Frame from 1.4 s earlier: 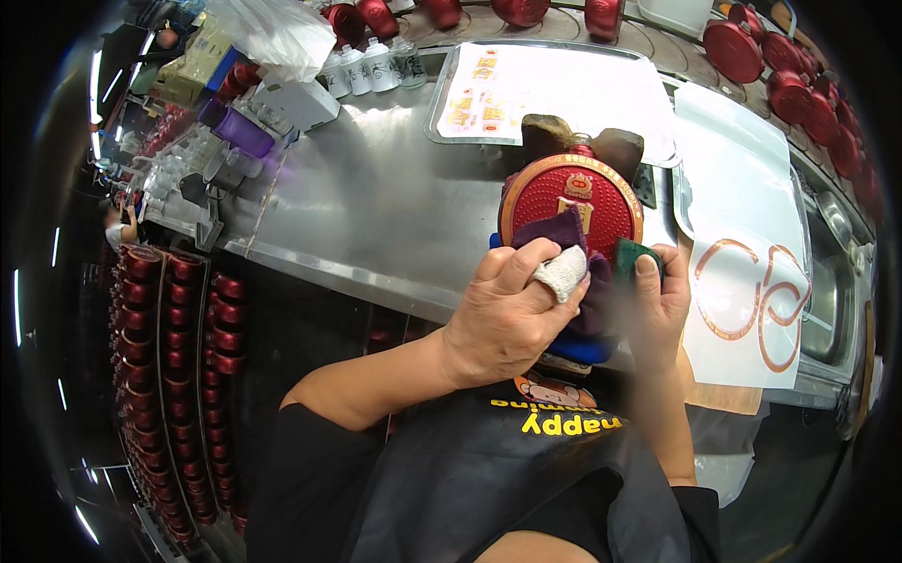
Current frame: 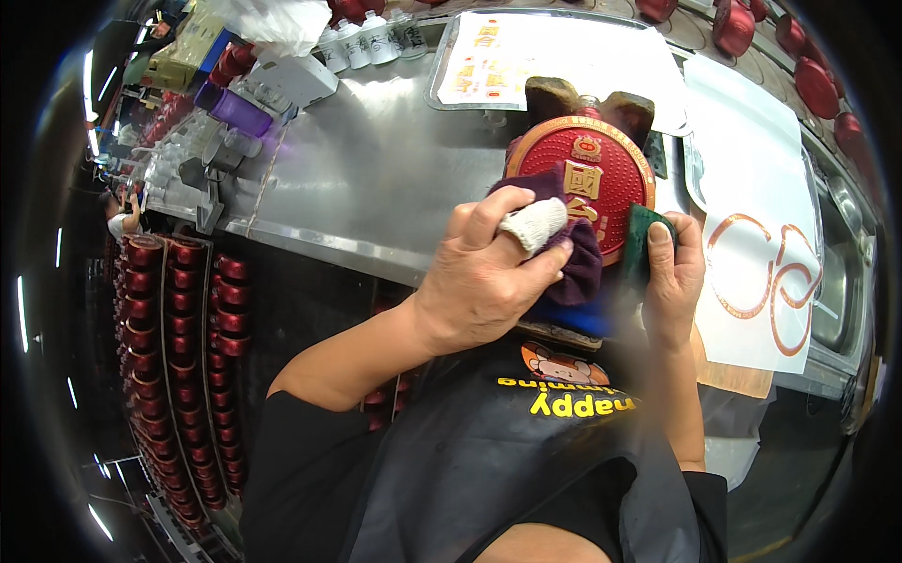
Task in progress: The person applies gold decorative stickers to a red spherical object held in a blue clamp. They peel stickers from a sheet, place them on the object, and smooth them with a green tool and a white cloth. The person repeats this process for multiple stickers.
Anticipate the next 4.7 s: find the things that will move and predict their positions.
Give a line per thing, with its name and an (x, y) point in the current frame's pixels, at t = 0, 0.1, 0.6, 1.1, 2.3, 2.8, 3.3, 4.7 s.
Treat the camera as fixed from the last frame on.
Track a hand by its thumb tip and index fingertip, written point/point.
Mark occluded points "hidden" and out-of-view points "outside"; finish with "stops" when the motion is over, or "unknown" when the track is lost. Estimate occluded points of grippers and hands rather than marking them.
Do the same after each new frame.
purple cloth: (561, 239) (577, 237) (549, 228) (520, 210) (426, 169) stops
green scraper: (644, 236) (644, 234) (645, 233) (655, 238) hidden (565, 254) (647, 237) (644, 238)
round red bottle with gold rim: (581, 187) (581, 187) (581, 187) (581, 187) (567, 220) (583, 199) (574, 190) (575, 189)
left hand: (550, 272)/(570, 248) (563, 277)/(581, 256) (532, 256)/(544, 228) (502, 223)/(500, 203) (590, 116)/(587, 139) (586, 85)/(573, 102) (579, 205)/(531, 115) (561, 306)/(581, 262)

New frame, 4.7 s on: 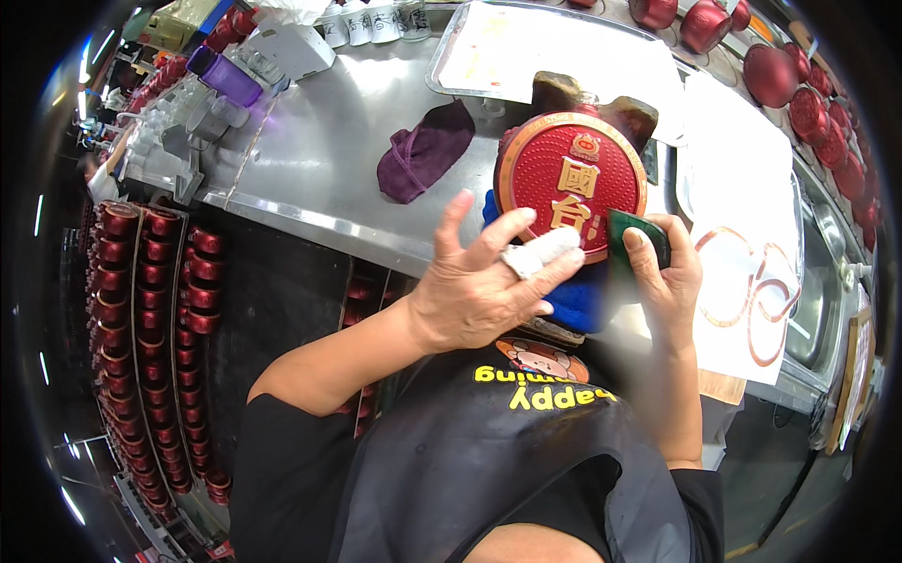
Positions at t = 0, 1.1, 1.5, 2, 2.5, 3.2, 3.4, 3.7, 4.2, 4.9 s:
green scraper: (634, 239) (630, 269) (636, 247) (637, 247) (635, 250) (634, 250) (634, 249) (634, 250) (639, 250) (646, 249)
left hand: (547, 298)/(572, 256) (555, 315)/(583, 273) (536, 323)/(556, 270) (528, 253)/(535, 215) (547, 242)/(541, 228) (555, 238)/(551, 215) (554, 239)/(557, 214) (553, 236)/(557, 215) (554, 237)/(563, 216) (538, 242)/(553, 231)
right hand: (626, 233)/(633, 227) (623, 260)/(633, 252) (629, 230)/(641, 224) stops

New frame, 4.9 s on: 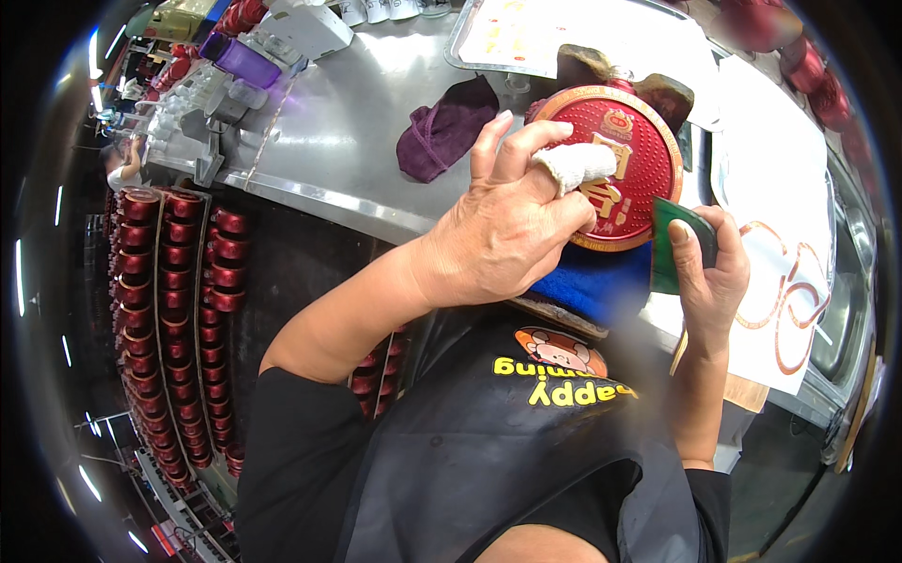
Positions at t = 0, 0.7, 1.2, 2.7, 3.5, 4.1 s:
green scraper: (678, 242) (648, 230) (627, 214) (636, 218) (635, 223) (652, 225)
left hand: (563, 229)/(580, 218) (565, 240)/(570, 214) (580, 245)/(576, 205) (580, 241)/(574, 196) (580, 244)/(579, 195) (583, 244)/(585, 213)
right hand: (668, 225)/(682, 219) (643, 243)/(644, 209) (632, 224)/(621, 197) (637, 228)/(631, 200) (629, 230)/(623, 198) (640, 229)/(640, 196)

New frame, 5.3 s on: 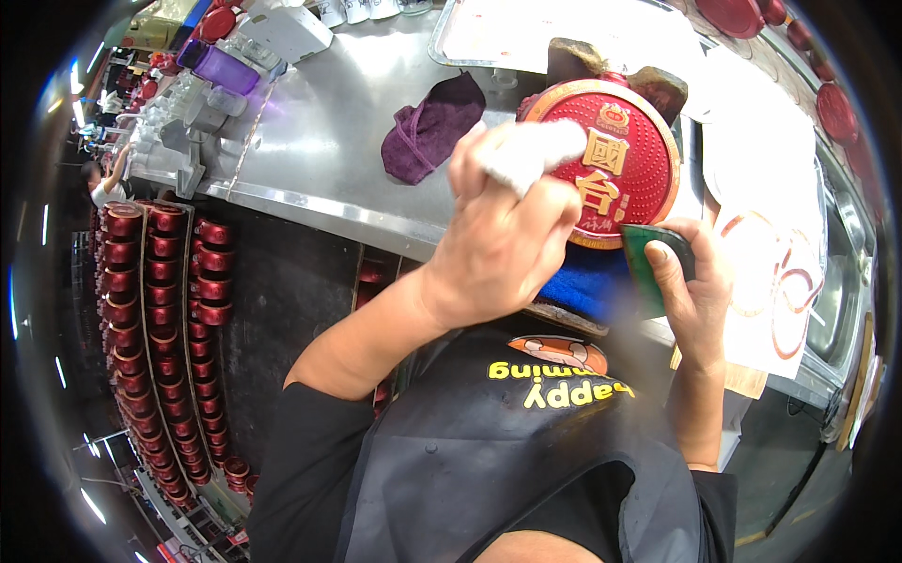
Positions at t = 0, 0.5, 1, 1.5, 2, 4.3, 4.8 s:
green scraper: (651, 263) (654, 257) (649, 244) (649, 243) (658, 241) hidden hidden
round red bottle with gold rim: (600, 163) (600, 163) (600, 163) (600, 163) (600, 163) (398, 229) (221, 359)
left hand: (562, 243)/(570, 223) (572, 301)/(593, 247) (586, 319)/(609, 252) (574, 328)/(575, 249) (572, 322)/(570, 239) (370, 217)/(333, 204) (206, 354)/(205, 363)
right hand: (646, 246)/(657, 232) (649, 235)/(661, 226) (648, 228)/(657, 220) (647, 227)/(655, 222) (662, 226)/(665, 222) unknown

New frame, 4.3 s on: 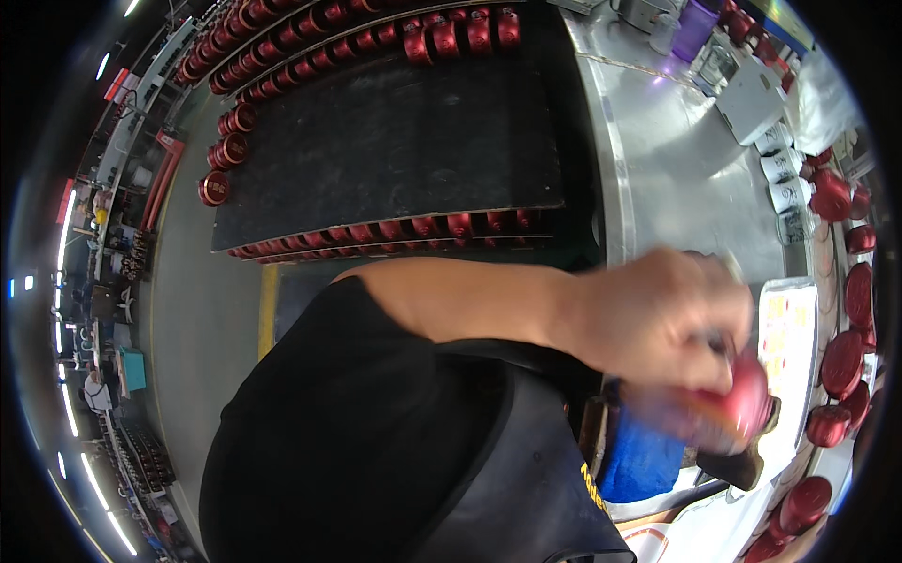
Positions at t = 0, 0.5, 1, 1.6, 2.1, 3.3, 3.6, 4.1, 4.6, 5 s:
green scraper: hidden hidden hidden outside (688, 549) (653, 507) (653, 507) (653, 507) hidden hidden
round red bottle with gold rim: (709, 401) (379, 73) (397, 60) hidden hidden hidden hidden hidden hidden hidden
round red bottle: hidden hidden hidden outside (690, 464) (692, 448) (689, 449) (689, 453) stops
gold character sticker: hidden hidden hidden hidden hidden hidden (763, 468) (762, 471) (712, 525) (721, 543)
left hand: (720, 386)/(727, 348) (380, 56)/(368, 56) (391, 37)/(377, 40) (460, 28)/(464, 20) (719, 461)/(734, 432) (727, 438)/(736, 411) (725, 432)/(731, 406) (722, 434)/(728, 411) (725, 433)/(731, 412) (736, 435)/(732, 416)

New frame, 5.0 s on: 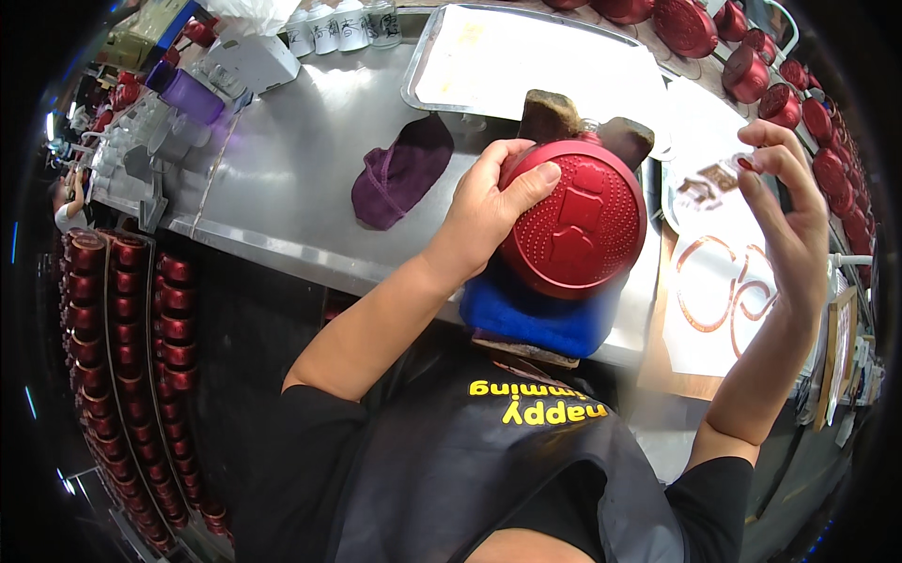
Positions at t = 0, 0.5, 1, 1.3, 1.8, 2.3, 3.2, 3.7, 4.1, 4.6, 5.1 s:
gold character sticker: (709, 184) (574, 222) (571, 221) (570, 219) (571, 221) (572, 220) (568, 226) stops
left hand: (549, 164)/(542, 151) (570, 252)/(509, 144) (563, 257)/(509, 147) (560, 257)/(510, 147) (560, 258)/(510, 152) (564, 259)/(510, 152) (572, 174)/(535, 136) (576, 183)/(534, 136) (576, 180)/(535, 136) (571, 178)/(535, 138) (572, 226)/(589, 170)
right hand: (740, 177)/(746, 169) (600, 191)/(608, 183) (590, 194)/(602, 183) (590, 194)/(602, 182) (593, 186)/(607, 181) (597, 179)/(608, 171) (656, 218)/(638, 167) (657, 219)/(641, 170) (665, 215)/(644, 171) (665, 222)/(659, 171) (664, 202)/(680, 189)

